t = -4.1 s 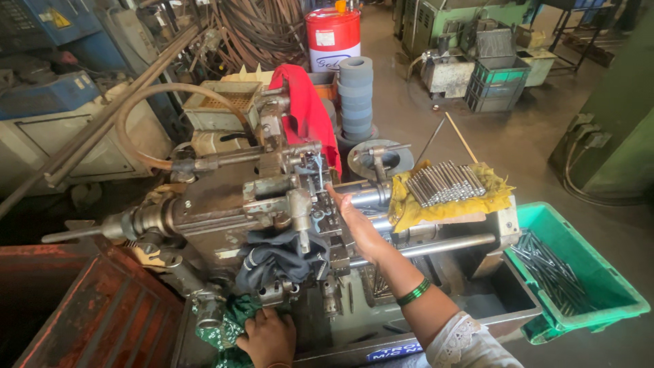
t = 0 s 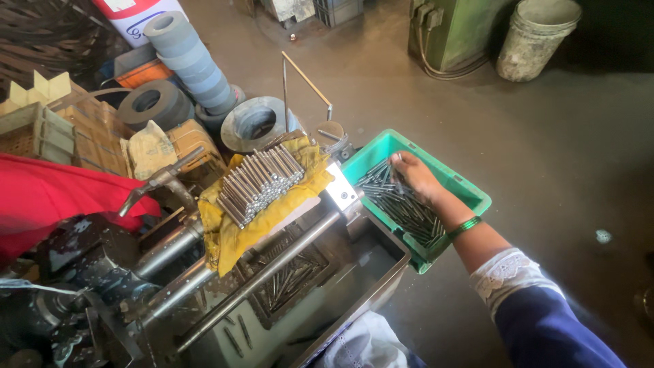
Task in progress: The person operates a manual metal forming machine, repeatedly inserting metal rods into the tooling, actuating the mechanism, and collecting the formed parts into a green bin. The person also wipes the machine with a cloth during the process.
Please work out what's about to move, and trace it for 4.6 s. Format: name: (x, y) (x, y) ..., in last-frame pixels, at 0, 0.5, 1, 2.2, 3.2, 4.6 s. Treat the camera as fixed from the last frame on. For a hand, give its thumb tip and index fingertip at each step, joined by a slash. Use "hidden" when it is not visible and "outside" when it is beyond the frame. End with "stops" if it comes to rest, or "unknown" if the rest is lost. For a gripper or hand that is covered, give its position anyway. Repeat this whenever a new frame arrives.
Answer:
short steel rod: hidden hidden hidden hidden (286, 266) (281, 318)
right hand: (392, 156)/(389, 167) (401, 195)/(401, 193) (398, 180)/(396, 184) (330, 140)/(327, 122) (295, 271)/(288, 265) (276, 323)/(278, 318)

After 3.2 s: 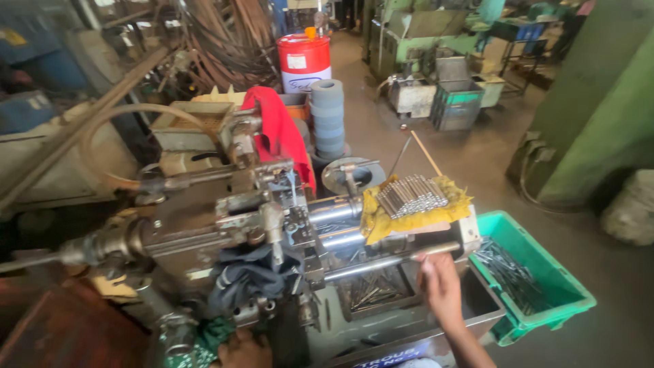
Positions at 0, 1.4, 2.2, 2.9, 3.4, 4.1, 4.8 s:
short steel rod: (419, 259) (376, 311) (376, 309) (375, 296) (313, 215) (294, 207) (333, 204)
left hand: (262, 341)/(238, 331) (254, 341)/(235, 321) (252, 342)/(234, 324) (256, 341)/(239, 335) (257, 344)/(243, 344) stops
right hand: (427, 264)/(419, 259) (372, 313)/(372, 311) (372, 312)/(371, 309) (372, 300)/(371, 294) (315, 216)/(318, 214) (294, 207)/(299, 215) (334, 202)/(334, 210)

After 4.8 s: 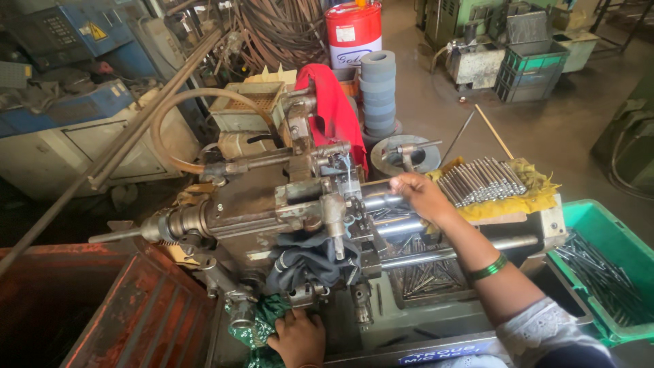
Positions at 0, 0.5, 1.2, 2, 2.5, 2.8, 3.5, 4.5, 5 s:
short steel rod: (389, 185) (362, 187) (354, 190) hidden hidden hidden hidden hidden hidden
short steel rod: hidden hidden hidden hidden hidden hidden hidden (441, 184) (416, 262)
right hand: (391, 183)/(390, 191) (378, 182)/(369, 183) (368, 188)/(360, 188) (371, 189)/(348, 185) (370, 195)/(350, 186) (368, 193)/(349, 186) (371, 186)/(350, 183) (447, 176)/(448, 166) (422, 275)/(421, 266)

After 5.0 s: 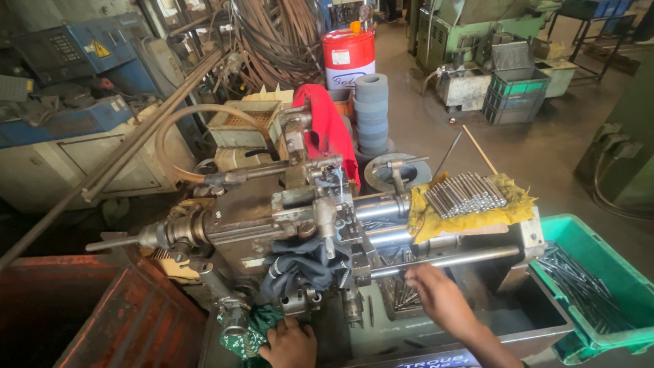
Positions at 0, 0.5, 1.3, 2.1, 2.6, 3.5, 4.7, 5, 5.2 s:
short steel rod: (407, 272) (411, 306) (413, 309) stops
left hand: (302, 326)/(289, 321) (302, 330)/(287, 322) (302, 329)/(290, 326) (305, 331)/(290, 323) (303, 331)/(290, 326) (303, 331)/(292, 329) stops
right hand: (412, 284)/(411, 276) (413, 314)/(414, 316) (414, 314)/(414, 313) (414, 314)/(415, 315) stops

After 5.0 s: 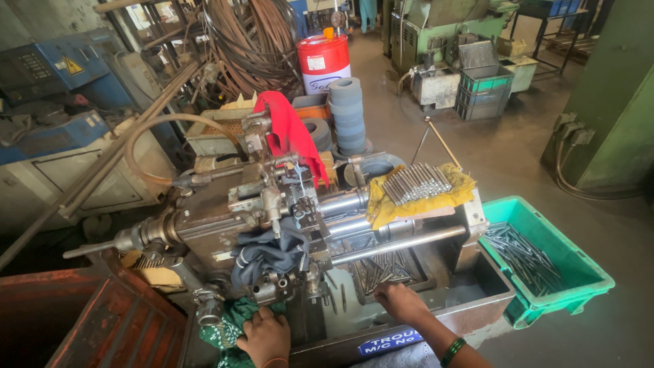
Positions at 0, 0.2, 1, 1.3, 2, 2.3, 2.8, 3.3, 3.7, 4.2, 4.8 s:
short steel rod: (377, 290) (377, 291) (376, 292) (377, 293) (374, 291) (377, 292) (377, 292) (377, 292) (376, 282) (325, 203) (309, 197)
right hand: (377, 297)/(377, 295) (377, 298)/(377, 296) (377, 299)/(376, 297) (378, 300)/(377, 298) (375, 298)/(375, 295) (376, 295)/(376, 292) (376, 296)/(377, 291) (374, 297)/(375, 292) (374, 289)/(374, 283) (327, 205)/(329, 203) (309, 197)/(316, 203)

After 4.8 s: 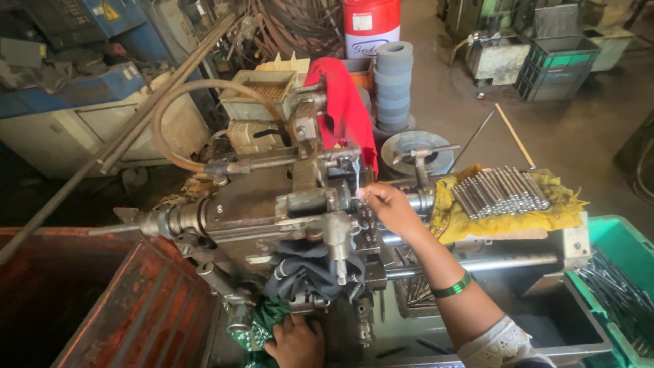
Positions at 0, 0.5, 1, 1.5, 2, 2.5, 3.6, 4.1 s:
short steel rod: (360, 193) (382, 186) (365, 193) hidden hidden hidden hidden hidden
right hand: (360, 194)/(366, 200) (399, 182)/(390, 190) (385, 188)/(375, 188) (381, 192)/(357, 191) (379, 194)/(357, 189) (377, 196)/(355, 190) (381, 198)/(360, 189) (380, 200)/(360, 188)

